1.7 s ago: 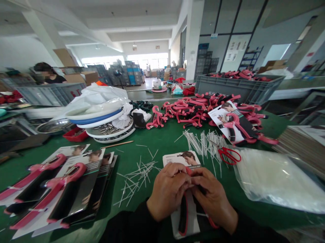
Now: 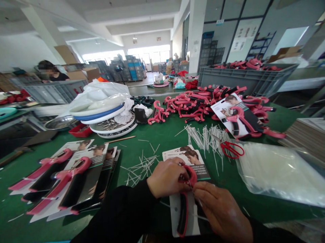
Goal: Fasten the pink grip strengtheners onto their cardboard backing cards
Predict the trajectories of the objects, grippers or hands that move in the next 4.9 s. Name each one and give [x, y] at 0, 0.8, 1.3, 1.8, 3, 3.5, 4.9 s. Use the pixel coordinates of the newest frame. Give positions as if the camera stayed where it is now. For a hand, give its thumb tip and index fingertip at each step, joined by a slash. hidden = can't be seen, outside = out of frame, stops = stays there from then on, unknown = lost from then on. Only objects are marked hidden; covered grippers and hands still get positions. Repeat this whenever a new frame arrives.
white zip tie: [202, 217] [202, 217] [202, 217] [202, 217] [187, 207] [188, 208] hidden
right hand: [202, 196]/[192, 197] [199, 202]/[193, 208] [202, 203]/[196, 210] [207, 217]/[199, 211] [188, 210]/[189, 214] [187, 211]/[190, 214] [209, 217]/[206, 227]

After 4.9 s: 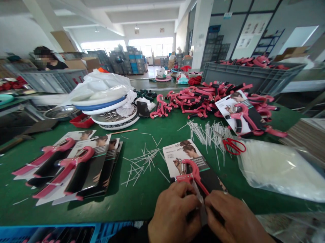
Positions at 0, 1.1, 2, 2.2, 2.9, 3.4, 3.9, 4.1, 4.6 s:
pink and black grip strengthener: [194, 180] [190, 175] [194, 174] [194, 174] [196, 172] [196, 172] [196, 173] [197, 172] [198, 171]
printed cardboard backing card: [193, 180] [190, 175] [193, 174] [193, 175] [195, 173] [195, 174] [196, 176] [196, 175] [199, 173]
left hand: [195, 211]/[201, 209] [188, 201]/[192, 191] [196, 207]/[201, 205] [193, 203]/[197, 199] [193, 199]/[196, 197] [193, 196]/[197, 196] [195, 195]/[200, 190] [196, 196]/[199, 191] [199, 195]/[200, 196]
right hand: [212, 207]/[208, 216] [206, 199]/[195, 199] [209, 203]/[211, 215] [206, 204]/[210, 213] [206, 202]/[213, 207] [208, 199]/[211, 201] unknown

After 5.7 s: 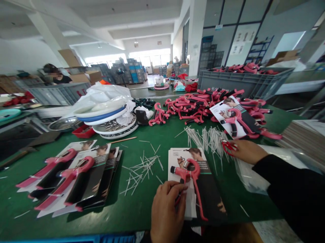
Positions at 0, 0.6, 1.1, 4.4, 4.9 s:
pink and black grip strengthener: [192, 180] [193, 179] [193, 180] [59, 172] [59, 172]
printed cardboard backing card: [195, 182] [196, 182] [196, 183] [69, 171] [69, 171]
red scissors: [228, 146] [227, 190] [211, 173] [221, 162] [221, 162]
left hand: [182, 194]/[186, 187] [191, 193]/[191, 189] [187, 189]/[190, 190] [156, 177]/[153, 169] [172, 170]/[166, 171]
right hand: [227, 148]/[229, 148] [225, 198]/[215, 181] [217, 179]/[209, 181] [205, 143]/[207, 140] unknown

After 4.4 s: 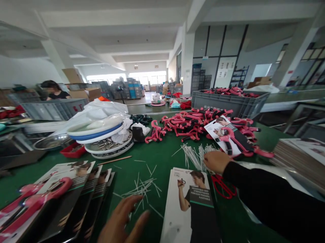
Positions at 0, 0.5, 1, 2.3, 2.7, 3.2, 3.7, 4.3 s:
printed cardboard backing card: [190, 205] [186, 200] [182, 203] [198, 232] [201, 228] [205, 230] [204, 224] [207, 228]
white zip tie: hidden hidden hidden outside outside outside [236, 242] outside
left hand: [153, 208]/[149, 197] [170, 196]/[164, 198] [172, 195]/[172, 200] [190, 222]/[178, 198] [193, 219]/[182, 202] [206, 237]/[202, 226] [204, 233]/[199, 221] [207, 238]/[203, 228]

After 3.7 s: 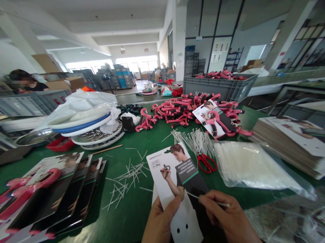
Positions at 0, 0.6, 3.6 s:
printed cardboard backing card: [180, 190] [183, 193] [173, 199]
white zip tie: [207, 200] [205, 213] hidden
left hand: [181, 197]/[179, 189] [183, 200]/[183, 194] [156, 199]/[163, 193]
right hand: [200, 196]/[205, 213] [191, 203]/[195, 219] [191, 209]/[193, 224]

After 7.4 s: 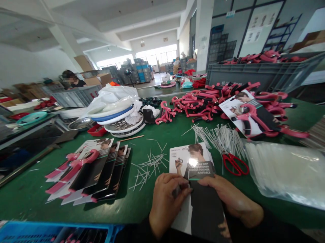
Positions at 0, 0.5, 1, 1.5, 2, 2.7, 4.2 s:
printed cardboard backing card: [197, 191] [196, 192] [196, 190] [192, 188] stops
left hand: [190, 189]/[191, 185] [186, 186]/[186, 187] [179, 191]/[185, 195] [182, 183]/[184, 184] [187, 183]/[187, 182] [176, 197]/[166, 180] [192, 210]/[184, 193]
right hand: [199, 181]/[195, 181] [197, 180]/[196, 180] [196, 177]/[197, 177] [194, 176]/[190, 174] [202, 164]/[200, 157] [203, 137]/[204, 135] [208, 209]/[207, 209]

